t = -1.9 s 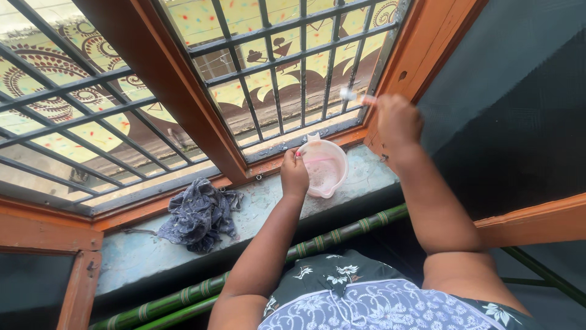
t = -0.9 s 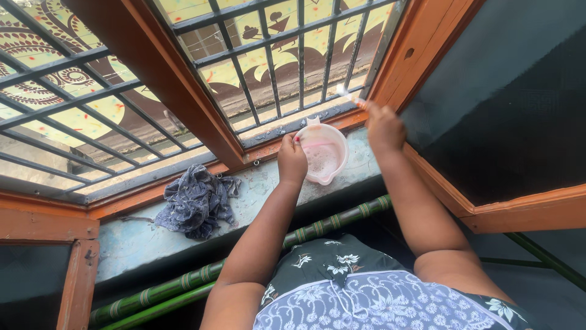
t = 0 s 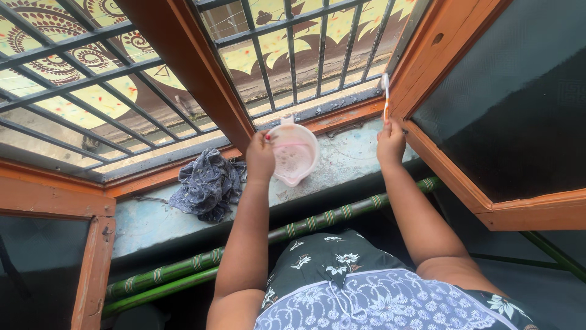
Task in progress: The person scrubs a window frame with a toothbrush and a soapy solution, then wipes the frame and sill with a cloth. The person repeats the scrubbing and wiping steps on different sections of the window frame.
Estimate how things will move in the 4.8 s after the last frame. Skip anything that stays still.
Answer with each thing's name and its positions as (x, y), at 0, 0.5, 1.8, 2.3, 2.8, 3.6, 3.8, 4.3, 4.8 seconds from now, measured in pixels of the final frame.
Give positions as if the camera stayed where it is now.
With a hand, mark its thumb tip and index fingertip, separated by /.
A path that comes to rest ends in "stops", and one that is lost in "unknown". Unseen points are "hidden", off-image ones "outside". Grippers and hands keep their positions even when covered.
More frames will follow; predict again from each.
orange and white toothbrush: (386, 103) (370, 91) (332, 103) (321, 104) (310, 108) (287, 109) (301, 108) (290, 116) (281, 113)
pale pink plastic mug: (293, 153) (277, 157) (246, 167) stops
left hand: (267, 140)/(270, 133) (250, 142)/(253, 136) (299, 150)/(286, 133) (296, 151)/(289, 138) (299, 150)/(291, 137) (297, 151)/(288, 139) stops
right hand: (385, 121)/(381, 117) (373, 114)/(375, 97) (346, 133)/(346, 105) (327, 127)/(331, 107) (324, 136)/(319, 109) (302, 136)/(295, 114) (316, 129)/(309, 110) (307, 130)/(295, 117) (295, 131)/(286, 119)

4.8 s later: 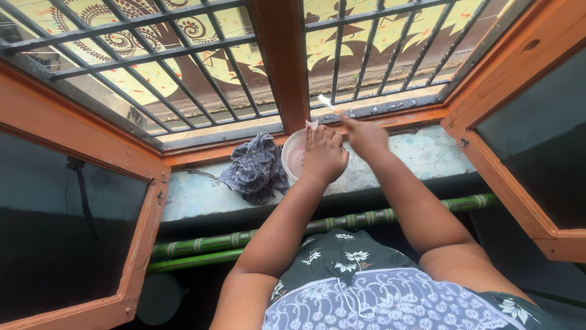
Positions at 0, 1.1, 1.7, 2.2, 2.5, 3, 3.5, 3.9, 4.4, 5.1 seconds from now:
orange and white toothbrush: (334, 109) (400, 118) (417, 118) (396, 118) (417, 109) (419, 109) (385, 113) (324, 131) (327, 127) (376, 118)
left hand: (343, 149)/(338, 138) (338, 152)/(334, 148) (337, 153)/(333, 150) (336, 154)/(332, 151) (337, 156)/(334, 153) (334, 169)/(337, 164) (337, 167)/(319, 136) (336, 163)/(318, 136) stops
right hand: (345, 129)/(338, 116) (399, 140)/(406, 120) (415, 143)/(422, 118) (394, 146)/(407, 125) (409, 131)/(426, 113) (412, 138)/(424, 117) (390, 130)/(392, 125) (341, 155)/(334, 135) (338, 146)/(334, 131) (383, 151)/(382, 126)

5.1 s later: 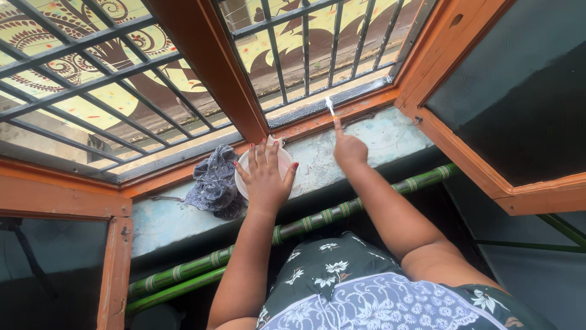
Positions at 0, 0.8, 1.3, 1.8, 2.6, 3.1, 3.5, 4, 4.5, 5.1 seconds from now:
orange and white toothbrush: (332, 112) (343, 108) (330, 115) (355, 103) (384, 94) (364, 105) (383, 101) (341, 129) (310, 147) (302, 142)
left hand: (296, 166)/(276, 143) (296, 162)/(276, 139) (296, 161)/(273, 140) (295, 163)/(273, 141) (294, 166)/(272, 145) (296, 166)/(275, 145) (297, 165)/(275, 143) (301, 167)/(281, 145) (259, 167)/(251, 150) (235, 189)/(222, 171)
right hand: (345, 144)/(340, 119) (349, 126)/(348, 108) (334, 133)/(335, 117) (363, 123)/(364, 107) (380, 119)/(390, 95) (360, 130)/(373, 105) (380, 126)/(386, 109) (352, 154)/(350, 132) (322, 161)/(317, 149) (262, 167)/(261, 164)

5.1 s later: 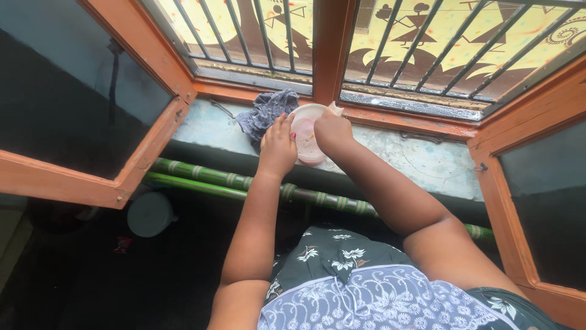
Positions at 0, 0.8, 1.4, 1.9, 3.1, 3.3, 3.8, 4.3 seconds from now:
orange and white toothbrush: (368, 131) (362, 123) (361, 131) (418, 144) (445, 141) (430, 137) (466, 127) (418, 125)
left hand: (292, 136)/(290, 114) (350, 123)/(351, 108) (355, 126)/(351, 119) (360, 126)/(351, 117) (362, 127)/(355, 122) stops
right hand: (323, 132)/(323, 129) (375, 139)/(368, 129) (371, 150)/(370, 143) (409, 164)/(422, 156) (429, 156)/(449, 153) (415, 148)/(435, 143) (448, 142)/(455, 134) (416, 144)/(414, 139)

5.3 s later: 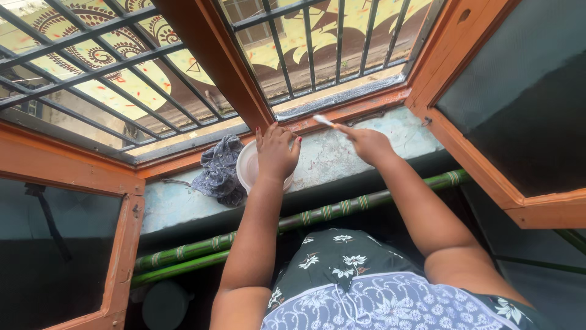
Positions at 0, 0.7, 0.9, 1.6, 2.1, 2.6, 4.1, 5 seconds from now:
orange and white toothbrush: (333, 126) (313, 116) (300, 121) (336, 112) (359, 114) (395, 103) (283, 157) (275, 160)
blue-grey patterned cloth: (219, 171) (219, 171) (219, 171) (219, 171) (219, 171) (219, 171) (224, 161) (112, 135)
left hand: (298, 140)/(294, 140) (298, 140)/(295, 139) (297, 140)/(294, 139) (297, 140)/(295, 140) (298, 140)/(296, 140) (299, 139)/(297, 139) (246, 171)/(211, 157) (127, 157)/(81, 161)
right hand: (354, 138)/(340, 127) (331, 118)/(330, 114) (316, 122)/(315, 118) (351, 118)/(353, 113) (374, 124)/(377, 126) (387, 112)/(383, 116) (296, 154)/(280, 152) (289, 165)/(297, 139)

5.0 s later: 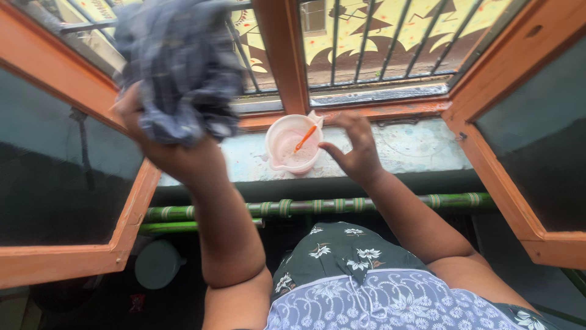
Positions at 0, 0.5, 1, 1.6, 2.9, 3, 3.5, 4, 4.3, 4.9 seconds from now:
blue-grey patterned cloth: (179, 72) (432, 105) (386, 78) (344, 15) (335, 85) (336, 87) (368, 105) (402, 65) (397, 65) (398, 83)
left hand: (183, 97)/(145, 91) (394, 125)/(390, 106) (350, 101)/(340, 94) (333, 38)/(320, 22) (319, 92)/(311, 93) (318, 95)/(309, 94) (342, 99)/(337, 98) (360, 28)/(359, 10) (374, 20)/(362, 23) (397, 5)/outside
right hand: (319, 145)/(332, 121) (417, 120)/(431, 106) (415, 89)/(434, 67) (351, 3)/outside (344, 88)/(347, 79) (347, 88)/(349, 81) (402, 112)/(401, 98) (447, 42)/(453, 38) (426, 10)/(443, 4) outside

